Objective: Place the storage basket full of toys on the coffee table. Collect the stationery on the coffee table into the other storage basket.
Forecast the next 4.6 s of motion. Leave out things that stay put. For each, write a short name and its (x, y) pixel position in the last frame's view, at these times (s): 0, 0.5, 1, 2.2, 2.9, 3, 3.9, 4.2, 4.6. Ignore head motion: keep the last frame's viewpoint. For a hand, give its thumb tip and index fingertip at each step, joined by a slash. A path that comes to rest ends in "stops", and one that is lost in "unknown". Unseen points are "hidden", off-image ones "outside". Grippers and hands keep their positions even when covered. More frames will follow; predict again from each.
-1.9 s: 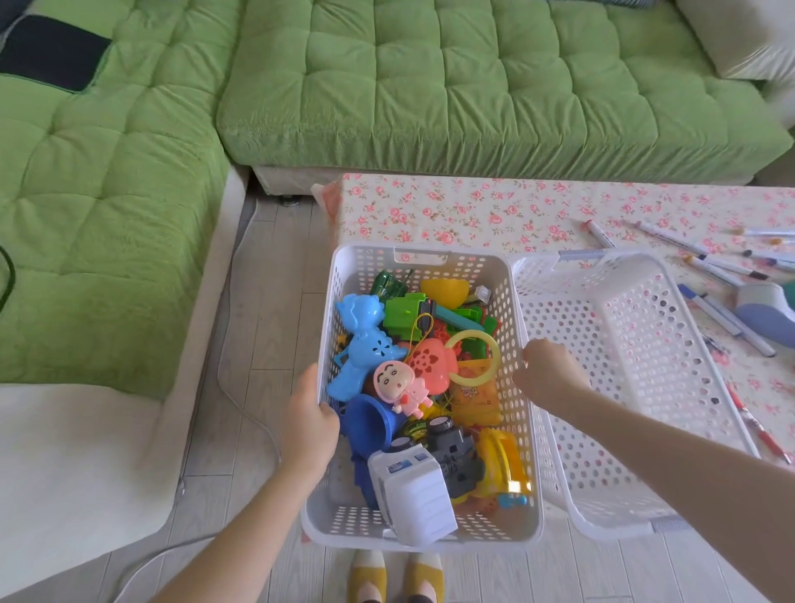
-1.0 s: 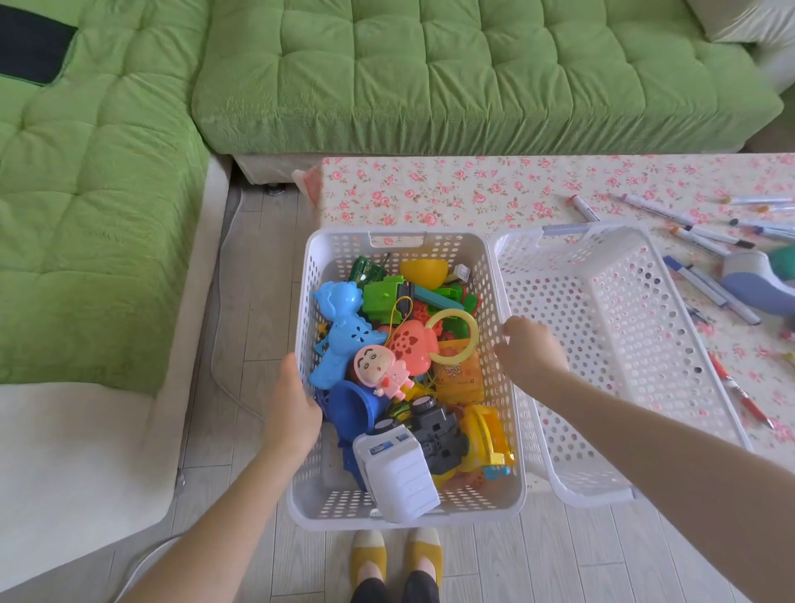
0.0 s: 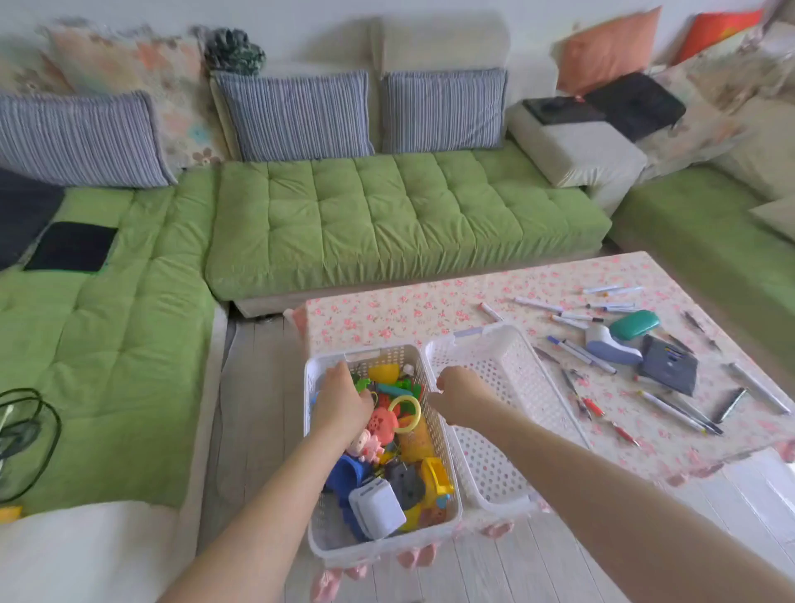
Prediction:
white perforated basket with grey handles: (503, 410) (503, 410) (503, 410) (503, 410) (532, 376) (537, 357) (544, 257) (506, 271) (479, 286)
white marker with pink ends: (492, 312) (492, 312) (492, 312) (492, 312) hidden hidden hidden hidden (522, 312)
left hand: (362, 386)/(346, 369) (393, 339)/(369, 296) (492, 298)/(448, 263) (482, 421)/(462, 416) (480, 388)/(461, 388) (478, 369)/(462, 372) (498, 257)/(492, 227) (467, 272)/(459, 247) (450, 284)/(445, 261)
right hand: (439, 395)/(439, 402) (476, 350)/(485, 362) (549, 313)/(563, 310) (569, 394)/(574, 391) (593, 378)/(592, 379) (602, 360)/(599, 363) (598, 281)/(595, 286) (560, 297)/(549, 297) (520, 316)/(520, 316)

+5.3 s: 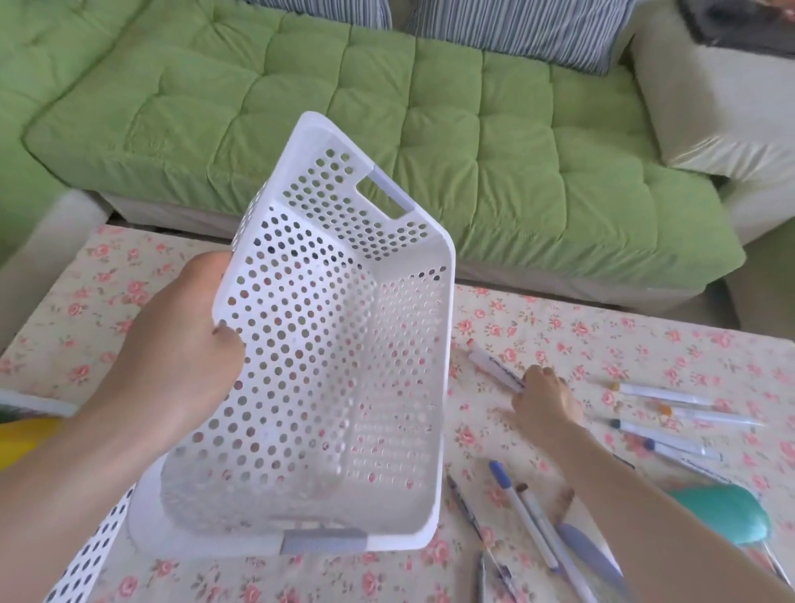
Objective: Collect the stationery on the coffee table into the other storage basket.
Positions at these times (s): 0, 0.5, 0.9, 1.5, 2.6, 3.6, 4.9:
white perforated basket with grey handles: (317, 354) (336, 372) (345, 405) (352, 472) (420, 515) (429, 480) (505, 514)
white marker with pink ends: (494, 368) (507, 371) (481, 503) (484, 574) (424, 566) stops
white marker with lilac ends: (503, 368) (510, 372) (483, 495) (488, 551) (518, 451) stops
metal drawing compass: (481, 532) (481, 532) (481, 532) outside (501, 434) stops
red pen: outside outside outside outside outside (524, 505) (506, 527)
white marker with brown ends: (555, 543) (555, 543) (555, 543) (555, 543) (534, 512) hidden hidden
left hand: (211, 323)/(251, 254) (240, 341)/(277, 268) (244, 374)/(289, 293) (251, 435)/(297, 344) (325, 488)/(361, 388) (339, 463)/(361, 375) (395, 493)/(400, 396)
right hand: (529, 396)/(527, 381) (525, 409)/(524, 399) (491, 539)/(490, 499) outside (548, 537)/(543, 561) (556, 566)/(550, 521) (560, 501)/(559, 472)

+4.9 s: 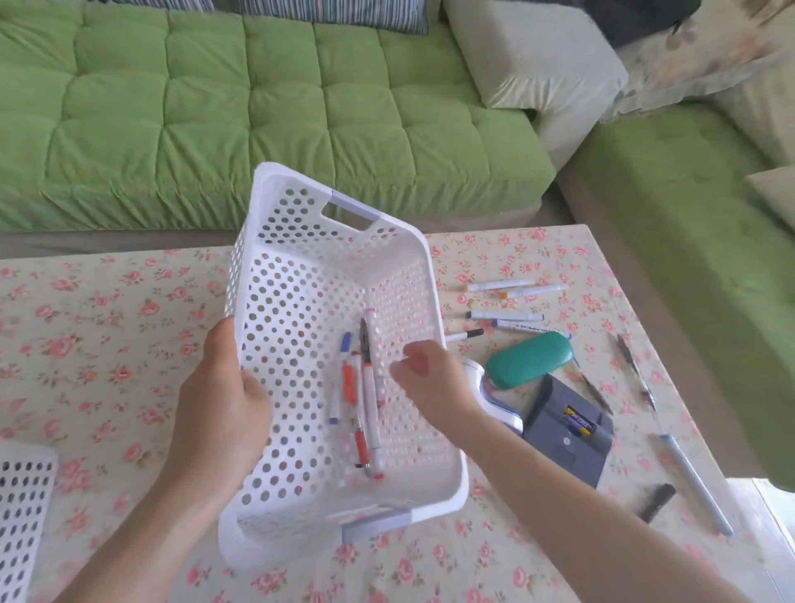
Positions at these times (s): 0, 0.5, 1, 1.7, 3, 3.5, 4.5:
white perforated basket with grey handles: (338, 367) (366, 367) (373, 365) (354, 340) (378, 323) (437, 321) (429, 318)
white and blue lint remover: (491, 400) (469, 394) (485, 332) outside stops
green glasses case: (529, 359) (529, 359) (529, 359) (529, 359) (529, 359) (534, 356) (413, 355)
thin white pen with black cap: (463, 334) (463, 334) (463, 334) (463, 334) (398, 310) (484, 492) (484, 492)
white marker with orange ends: (438, 353) (438, 353) (438, 353) (438, 353) (400, 322) (494, 499) (494, 499)
left hand: (244, 370)/(236, 306) (286, 380)/(270, 321) (301, 380)/(278, 318) (276, 350)/(268, 294) (319, 329)/(307, 272) (372, 324)/(368, 273) (370, 325)/(354, 261)
right hand: (396, 359)/(401, 345) (497, 421)/(490, 390) (491, 348)/(487, 319) (420, 335)/(418, 349) (412, 307)/(403, 302) (538, 370)/(507, 336) (376, 330)/(408, 325)

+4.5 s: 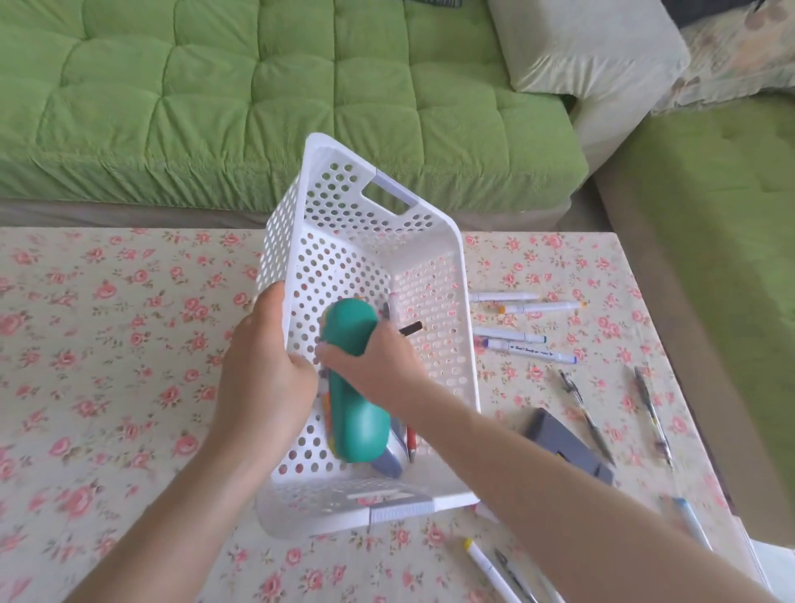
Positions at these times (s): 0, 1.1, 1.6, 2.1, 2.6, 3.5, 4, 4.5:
white perforated basket with grey handles: (369, 342) outside outside outside outside (431, 598) (382, 582) (356, 572)
green glasses case: (356, 380) (361, 472) stops
dark grey calculator: (565, 448) (565, 448) (565, 448) (565, 448) (565, 448) (550, 428) (357, 387) (363, 371)
white marker with yellow ends: (491, 571) (491, 571) (493, 538) (495, 464) (437, 398) stops
metal drawing compass: (514, 576) (514, 576) (508, 546) (522, 482) (484, 473) stops
left hand: (290, 345)/(279, 264) outside/(311, 529) outside/(290, 592) outside/(252, 582) outside/(298, 601) outside/(310, 511) (268, 575)/(255, 479) (235, 576)/(215, 480)
right hand: (313, 347)/(364, 340) outside/(536, 588) outside/(549, 568) (538, 574)/(546, 581) (511, 564)/(500, 570) (612, 515)/(602, 536) (419, 479)/(410, 444) (389, 462)/(380, 447)

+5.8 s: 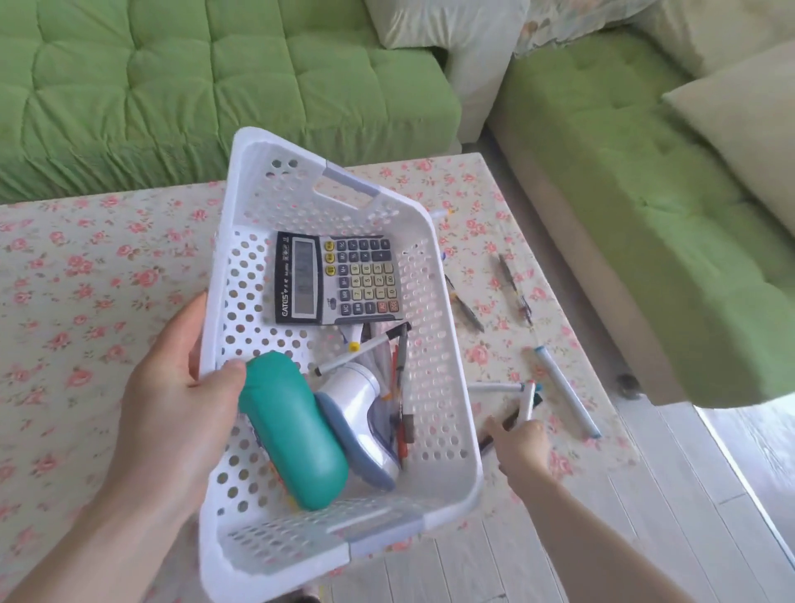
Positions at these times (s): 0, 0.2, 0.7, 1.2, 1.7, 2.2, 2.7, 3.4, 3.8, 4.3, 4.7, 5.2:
white perforated basket with grey handles: (335, 361) (353, 377) (373, 338) (376, 283) (409, 253) (400, 236) (393, 222) (359, 208) (288, 194) (223, 159) (226, 150) (232, 150)
white marker with red cap: (527, 403) (511, 408) (476, 371) (487, 308) (374, 375) stops
black marker: (509, 420) (508, 424) (481, 366) (506, 292) (381, 345) stops
white pen with teal cap: (501, 388) (501, 388) (526, 378) (488, 331) (240, 140) stops
white marker with light blue ends: (568, 392) (568, 392) (568, 392) (568, 392) (555, 353) (543, 318) (504, 279) (463, 277) (369, 227) (314, 293) stops
metal drawing compass: (515, 288) (515, 288) (515, 288) (515, 288) (515, 288) (515, 288) (496, 262) (455, 263) (359, 213) (251, 269) stops
metal drawing compass: (465, 306) (465, 306) (465, 306) (465, 306) hidden hidden hidden (450, 267) (352, 229) (285, 240) stops
bunch of white markers: (404, 237) (404, 237) (404, 237) (404, 237) (404, 237) (404, 237) (404, 237) (404, 237) (404, 237) (404, 237) (397, 232) (387, 211)
left hand: (243, 358)/(249, 278) (265, 372)/(258, 288) (288, 336)/(297, 257) (296, 271)/(289, 199) (332, 247)/(335, 172) unknown
right hand: (493, 424)/(500, 438) (494, 438)/(497, 450) (498, 390)/(495, 386) (488, 290)/(489, 298) (549, 326)/(559, 337) (551, 322)/(554, 336) (520, 283)/(521, 289) (467, 285)/(468, 284) (355, 221)/(356, 220) (398, 221)/(395, 228) (390, 257)/(382, 241) (393, 225)/(377, 209)

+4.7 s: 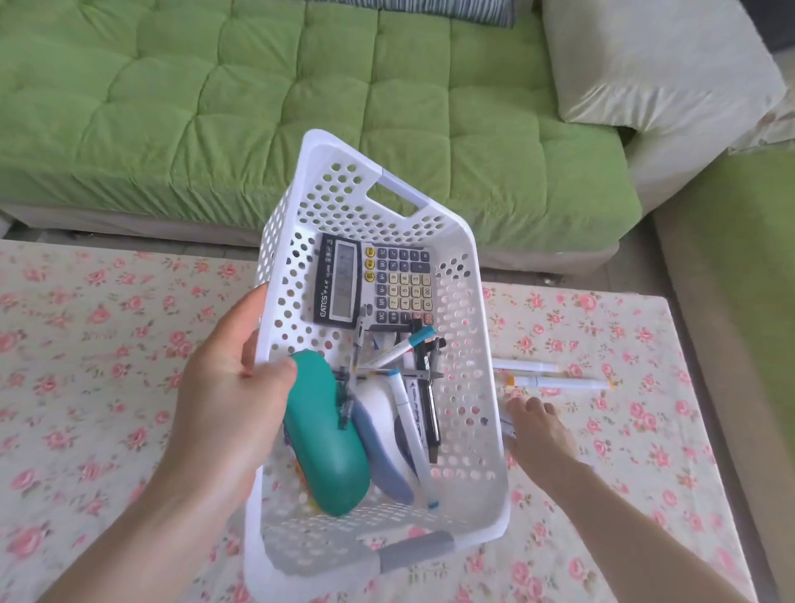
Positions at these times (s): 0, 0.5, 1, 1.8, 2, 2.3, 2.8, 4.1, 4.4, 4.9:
white perforated basket with grey handles: (376, 367) (380, 347) (381, 351) (337, 418) (317, 454) (321, 508) hidden hidden hidden hidden
bunch of white markers: (534, 395) (533, 379) (526, 398) (367, 564) stops
left hand: (294, 358)/(291, 276) (304, 349)/(304, 263) (300, 348)/(294, 263) (219, 409)/(205, 309) (162, 450)/(136, 335) outside unknown
right hand: (519, 433)/(511, 399) (532, 387)/(514, 353) (520, 392)/(542, 384) (411, 371)/(434, 350) (473, 394)/(493, 381) (561, 471)/(537, 401) unknown

